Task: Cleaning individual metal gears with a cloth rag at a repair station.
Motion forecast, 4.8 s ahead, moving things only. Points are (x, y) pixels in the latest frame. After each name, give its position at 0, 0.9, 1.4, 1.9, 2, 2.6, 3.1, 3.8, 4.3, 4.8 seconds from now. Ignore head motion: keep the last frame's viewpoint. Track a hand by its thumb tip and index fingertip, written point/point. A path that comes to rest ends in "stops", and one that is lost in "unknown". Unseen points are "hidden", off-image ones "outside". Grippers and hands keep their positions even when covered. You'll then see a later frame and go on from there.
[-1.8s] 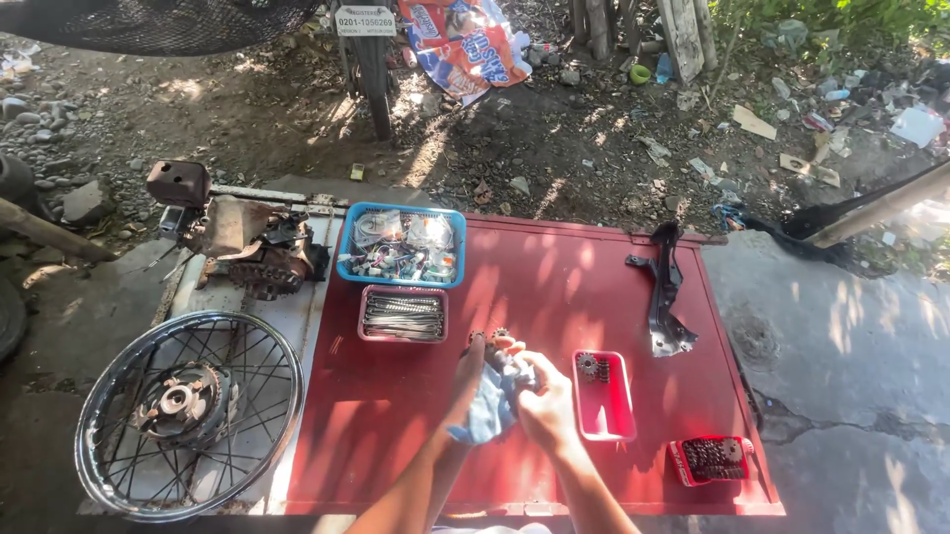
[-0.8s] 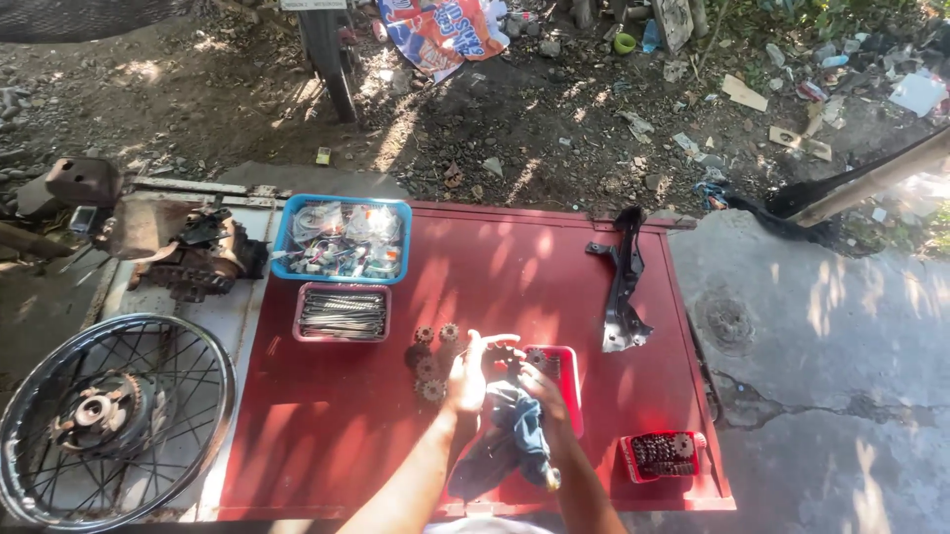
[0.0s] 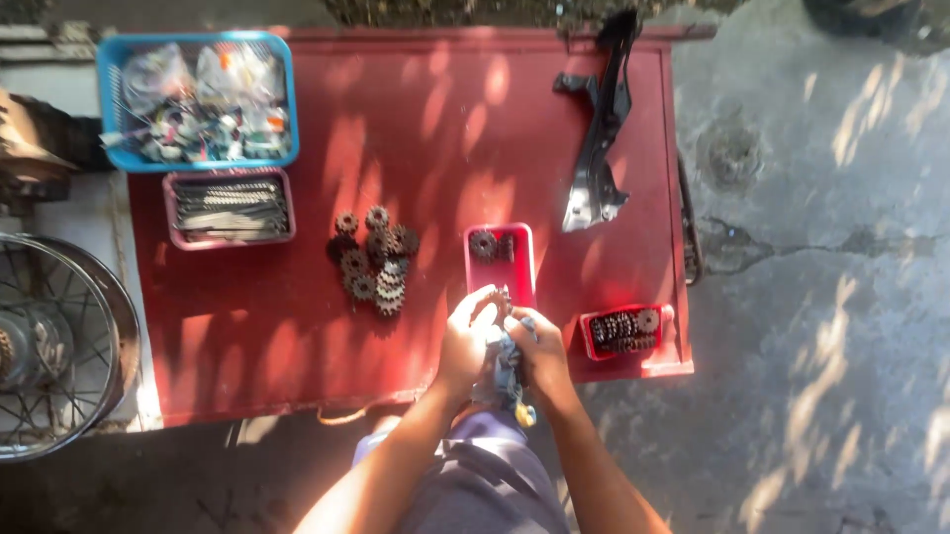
blue-grey cloth rag: (506, 371) (503, 297) (499, 296) (483, 277) (470, 280) (393, 299) (392, 298) (388, 339) (391, 320) (342, 305)
small metal gear: (500, 306) (504, 254) (508, 246) stops
small metal gear: (361, 285) (361, 285) (361, 285) (361, 285) (361, 285) (361, 285) (361, 285) (370, 308) hidden hidden
left hand: (497, 311)/(496, 288) (505, 269)/(503, 264) (498, 268)/(501, 259) (476, 274)/(477, 272) (460, 276)/(465, 275) (389, 290)/(390, 296) (392, 307)/(377, 283) (376, 299)/(385, 296) (395, 275)/(408, 265) (357, 271)/(378, 245)
right hand: (503, 322)/(503, 315) (503, 267)/(505, 268) (503, 265)/(504, 260) (491, 270)/(490, 266) (478, 274)/(481, 271) (401, 291)/(399, 294) (392, 303)/(397, 275) (370, 332)/(372, 324) (380, 296)/(380, 300) (353, 341)/(351, 303)

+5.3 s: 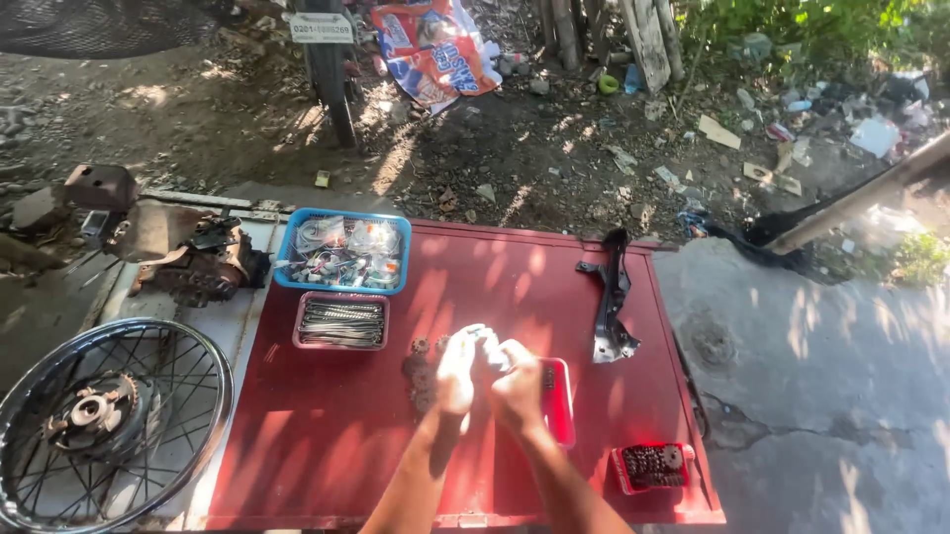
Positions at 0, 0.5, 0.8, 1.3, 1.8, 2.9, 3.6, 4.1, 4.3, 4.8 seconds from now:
blue-grey cloth rag: (491, 355) (512, 375) (530, 366) (535, 356) (532, 355) (525, 358) (511, 357) (526, 352) (526, 355) (528, 384)
left hand: (472, 354)/(473, 333) (498, 360)/(516, 356) (505, 350)/(523, 351) (508, 350)/(514, 326) (511, 346)/(518, 329) (503, 359)/(513, 332) (486, 357)/(500, 334) (499, 339)/(507, 344) (509, 337)/(518, 337) (506, 329)/(506, 324)
right hand: (488, 375)/(484, 360) (508, 395)/(504, 389) (519, 371)/(517, 366) (519, 360)/(518, 351) (516, 354)/(519, 341) (504, 356)/(506, 348) (499, 355)/(495, 348) (505, 361)/(506, 348) (513, 361)/(513, 350) (514, 383)/(516, 367)

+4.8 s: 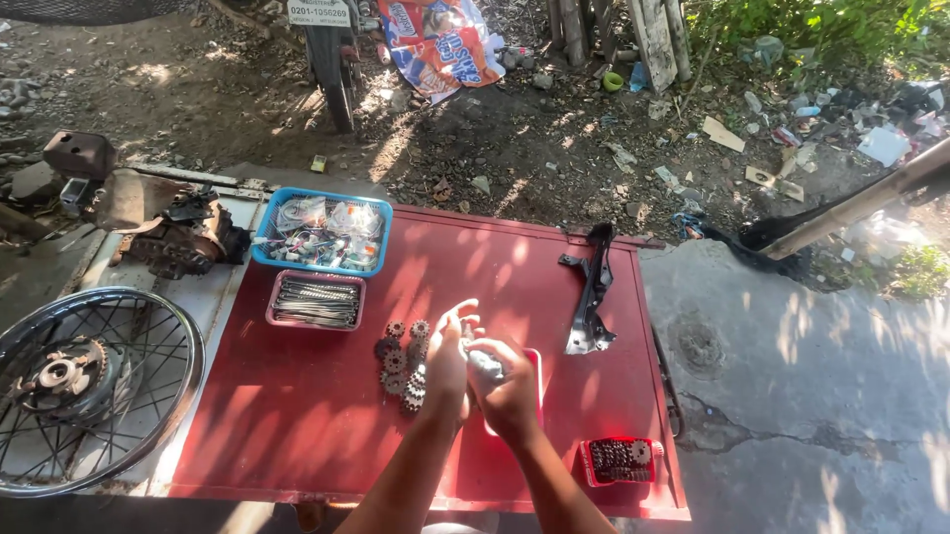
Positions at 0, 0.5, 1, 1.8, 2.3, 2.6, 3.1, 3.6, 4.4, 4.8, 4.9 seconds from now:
blue-grey cloth rag: (482, 363) (488, 356) (433, 364) (421, 354) (414, 360) (429, 353) (430, 330) (393, 354) (423, 323) stops
small metal gear: hidden hidden (408, 324) hidden hidden hidden hidden (388, 314) (397, 319) stops
left hand: (462, 308)/(467, 305) (466, 325)/(467, 312) (413, 329)/(426, 306) (406, 310)/(420, 297) (398, 297)/(427, 295) (398, 293)/(419, 329) (398, 295)/(425, 318) (378, 286)/(407, 290) (403, 312)/(414, 298) (385, 303)/(404, 296) (385, 296)/(404, 292)
right hand: (469, 361)/(470, 346) (479, 365)/(478, 349) (434, 364)/(434, 351) (409, 350)/(412, 340) (402, 360)/(403, 346) (403, 343)/(409, 342) (408, 320)/(414, 318) (376, 341)/(381, 331) (408, 320)/(413, 311) (412, 310)/(410, 311) (406, 312)/(404, 316)

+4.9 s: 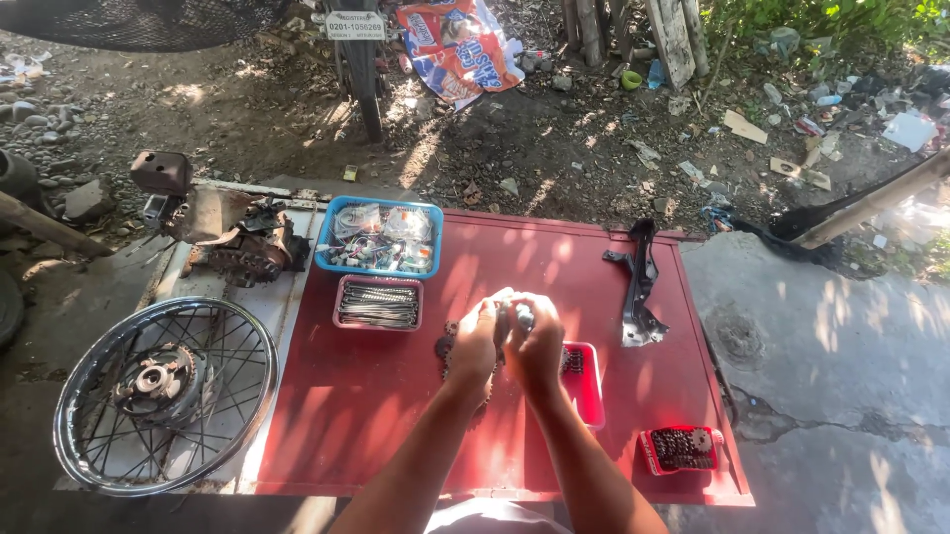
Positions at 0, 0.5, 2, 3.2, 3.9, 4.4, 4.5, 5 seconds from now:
blue-grey cloth rag: (521, 319) (506, 329) (566, 355) (516, 327) (486, 327) (491, 332) (476, 340) (496, 331)
small metal gear: (502, 319) hidden hidden hidden hidden (462, 309) (460, 302) (465, 317)
left hand: (491, 293)/(500, 289) (483, 308)/(499, 296) (533, 311)/(557, 312) (498, 288)/(514, 287) (475, 276)/(494, 271) (443, 284)/(472, 278) stops
right hand: (507, 308)/(503, 312) (503, 323)/(495, 321) (547, 344)/(552, 331) (498, 320)/(494, 323) (467, 312)/(472, 319) (466, 321)/(471, 321) (457, 331)/(458, 324) (476, 321)/(473, 324)

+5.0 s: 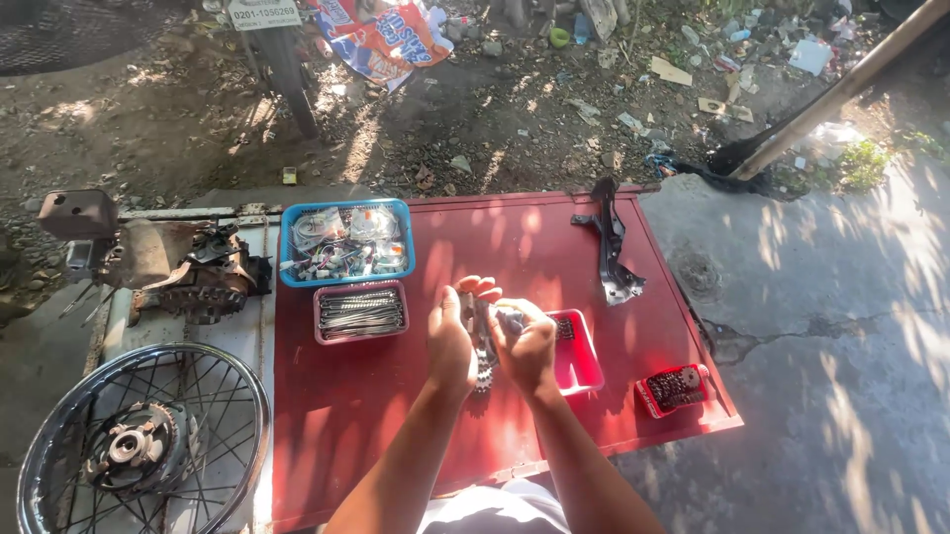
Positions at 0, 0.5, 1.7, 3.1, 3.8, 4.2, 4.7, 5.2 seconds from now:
blue-grey cloth rag: (508, 323) (511, 316) (535, 307) (555, 299) (562, 301) (545, 314) (551, 295) (525, 346)
small metal gear: (471, 313) (484, 311) hidden (539, 283) hidden hidden hidden (509, 301)
left hand: (444, 285)/(473, 278) (467, 278)/(496, 271) (513, 273)/(530, 264) (515, 251)/(533, 257) (532, 296)/(549, 290) (547, 272)/(558, 266) (534, 276)/(545, 272) (495, 283)/(513, 279)
right hand: (486, 317)/(484, 320) (497, 310)/(497, 312) (522, 295)/(524, 292) (540, 297)/(540, 290) (543, 298)/(542, 291) (535, 301)/(535, 297) (537, 293)/(536, 289) (507, 336)/(507, 335)

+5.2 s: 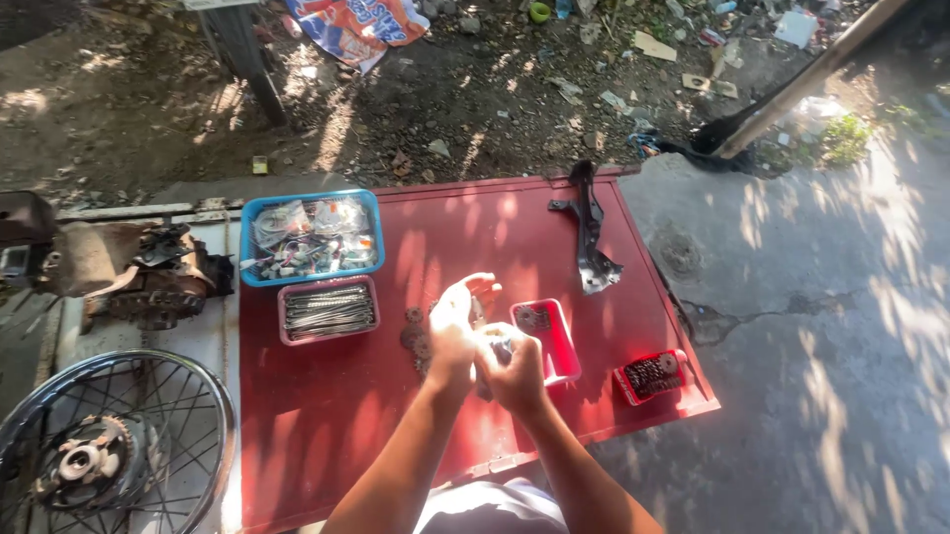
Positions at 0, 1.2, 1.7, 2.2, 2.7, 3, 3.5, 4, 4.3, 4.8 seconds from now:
blue-grey cloth rag: (496, 353) (591, 346) (552, 387) (536, 368) (520, 374) (507, 368) (457, 383) (445, 392) stops
small metal gear: (475, 311) (584, 294) (551, 338) (533, 333) (524, 326) stops
left hand: (464, 288)/(483, 283) (559, 324)/(561, 323) (535, 379)/(536, 373) (531, 362)/(529, 359) (520, 367)/(514, 364) (499, 371)/(499, 381) (455, 393)/(457, 397) (424, 383)/(419, 380) stops
right hand: (477, 343)/(477, 343) (576, 329)/(577, 328) (544, 374)/(544, 378) (526, 365)/(527, 362) (516, 373)/(515, 365) (507, 359)/(515, 351) (463, 395)/(458, 375) (444, 381)/(445, 361) (435, 381)/(439, 362) (434, 380)/(440, 362)

